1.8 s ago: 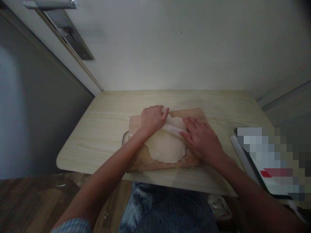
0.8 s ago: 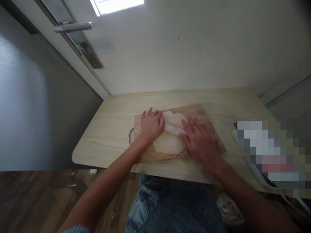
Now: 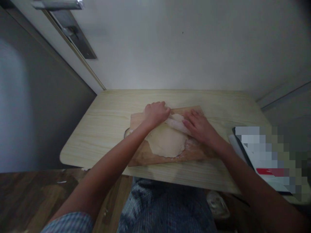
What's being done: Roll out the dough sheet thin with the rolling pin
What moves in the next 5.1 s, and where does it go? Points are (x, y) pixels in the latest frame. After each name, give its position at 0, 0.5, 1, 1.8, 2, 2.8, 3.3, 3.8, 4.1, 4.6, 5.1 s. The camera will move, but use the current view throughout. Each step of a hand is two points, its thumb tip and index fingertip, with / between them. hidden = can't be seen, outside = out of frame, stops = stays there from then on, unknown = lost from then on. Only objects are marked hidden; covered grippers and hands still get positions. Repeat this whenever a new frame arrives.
wooden rolling pin: (175, 124) (172, 125) (168, 130) (170, 127) (171, 124) (167, 127) (165, 132) (169, 128) (172, 124) (173, 121) (166, 126)
left hand: (167, 108)/(163, 109) (163, 112)/(160, 115) (163, 121)/(169, 114) (167, 112)/(166, 102) (166, 103)/(164, 103) (158, 113)/(157, 113) (153, 119)/(154, 116) (160, 110)/(158, 104) (165, 105)/(162, 103) (162, 103)/(160, 104) (155, 111)/(152, 116)
right hand: (184, 122)/(181, 115) (182, 129)/(182, 120) (179, 142)/(176, 125) (181, 134)/(175, 119) (181, 130)/(175, 117) (177, 138)/(176, 121) (175, 138)/(179, 122) (175, 132)/(178, 115) (179, 122)/(183, 110) (183, 117)/(187, 109) (175, 132)/(178, 121)

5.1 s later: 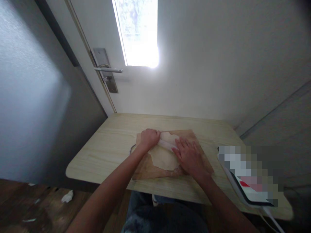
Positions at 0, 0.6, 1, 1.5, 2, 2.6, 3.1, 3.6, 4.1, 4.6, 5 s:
wooden rolling pin: (166, 144) (166, 144) (168, 141) (170, 140) (164, 144) (165, 147) (168, 140) (171, 137) (168, 139) (170, 142) (171, 139)
left hand: (158, 131)/(155, 136) (158, 132)/(157, 134) (162, 127)/(160, 124) (161, 125)/(160, 125) (157, 132)/(154, 136) (158, 135)/(157, 135) (163, 126)/(161, 130) (163, 121)/(162, 123) (162, 127)/(159, 130) (173, 137)/(172, 138) (174, 132)/(174, 135)
right hand: (174, 148)/(176, 140) (173, 148)/(175, 140) (176, 139)/(177, 136) (176, 136)/(177, 135) (172, 148)/(174, 141) (171, 153)/(172, 142) (173, 137)/(176, 128) (178, 130)/(180, 126) (177, 136)/(178, 137) (177, 143)/(176, 140) (179, 138)/(178, 137)

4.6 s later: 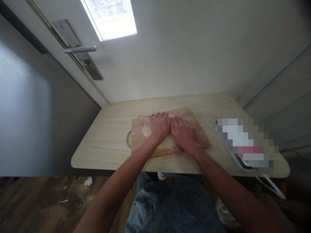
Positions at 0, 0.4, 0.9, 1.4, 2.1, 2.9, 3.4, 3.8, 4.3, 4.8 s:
wooden rolling pin: (165, 123) (166, 120) (169, 116) (170, 115) (172, 112) (170, 114) (165, 120) (164, 122) (166, 122) (168, 120)
left hand: (168, 118)/(168, 119) (169, 113)/(169, 116) (172, 107)/(171, 108) (173, 102)/(172, 107) (173, 100)/(173, 102) (170, 103)/(169, 107) (164, 113)/(162, 116) (160, 115)/(157, 119) (160, 112)/(160, 113) (165, 107)/(164, 109)
right hand: (172, 123)/(171, 120) (174, 117)/(174, 117) (176, 111)/(175, 114) (177, 110)/(176, 113) (179, 109)/(177, 112) (175, 113)/(173, 114) (171, 122)/(168, 120) (176, 130)/(170, 122) (175, 133)/(176, 123) (176, 128)/(178, 120)

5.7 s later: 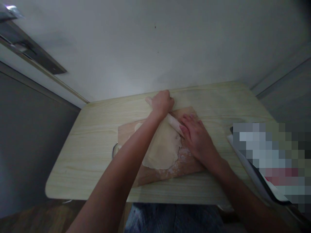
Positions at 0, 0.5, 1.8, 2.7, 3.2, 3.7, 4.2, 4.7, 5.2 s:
wooden rolling pin: (172, 120) (174, 119) (165, 122) (152, 133) (156, 130) (155, 127) (154, 131) (151, 153) (154, 153)
flat dough sheet: (160, 144) (160, 144) (158, 144) (157, 147) (157, 145) (156, 144) (155, 145) (154, 150) (154, 151)
wooden cutting board with metal handle: (162, 146) (162, 146) (161, 151) stops
left hand: (169, 98)/(168, 98) (171, 97)/(172, 97) (163, 107)/(160, 107) (141, 127)/(136, 116) (135, 119)/(134, 114) (133, 113)/(133, 110) (131, 121)/(134, 123) (125, 154)/(128, 142) (145, 155)/(136, 140)
right hand: (181, 126)/(179, 120) (177, 128)/(178, 116) (177, 134)/(177, 123) (175, 129)/(173, 124) (174, 119)/(173, 108) (174, 115)/(174, 105) (173, 125)/(172, 117) (174, 162)/(172, 144) (167, 163)/(167, 143)

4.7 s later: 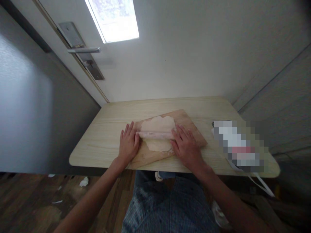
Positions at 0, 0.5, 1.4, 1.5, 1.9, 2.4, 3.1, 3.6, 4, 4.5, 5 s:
wooden rolling pin: (155, 135) (158, 135) (160, 121) (160, 120) (160, 119) (158, 121) (157, 131) (157, 134) (157, 125) (156, 119) (155, 118)
left hand: (137, 134)/(138, 129) (151, 137)/(145, 127) (156, 111)/(155, 117) (156, 110)/(154, 115) (155, 107)/(154, 110) (155, 113)/(154, 117) (155, 130)/(152, 125) (155, 138)/(153, 129) (154, 119)/(153, 121) (152, 109)/(151, 113) (152, 106)/(151, 109)
right hand: (171, 141)/(171, 131) (167, 141)/(167, 129) (158, 111)/(159, 111) (158, 109)/(159, 112) (159, 108)/(160, 112) (157, 112)/(159, 114) (158, 131)/(158, 124) (159, 140)/(156, 131) (157, 120)/(156, 116) (157, 110)/(158, 112) (158, 105)/(157, 106)

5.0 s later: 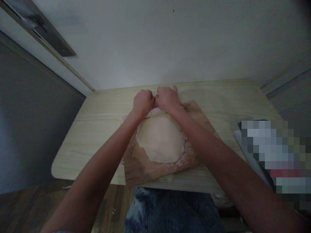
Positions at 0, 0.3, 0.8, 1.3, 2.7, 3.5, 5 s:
wooden rolling pin: (155, 112) (157, 112) (157, 121) (161, 143) (158, 113) (156, 117) (161, 124)
left hand: (150, 96)/(150, 100) (150, 98)/(150, 101) (154, 113)/(152, 118) (162, 155)/(155, 137) (145, 95)/(143, 103) (143, 112)/(143, 117) (153, 123)/(148, 114)
right hand: (159, 94)/(157, 95) (159, 98)/(159, 99) (160, 113)/(160, 113) (169, 156)/(165, 141) (165, 97)/(166, 99) (160, 113)/(164, 115) (168, 119)/(166, 110)

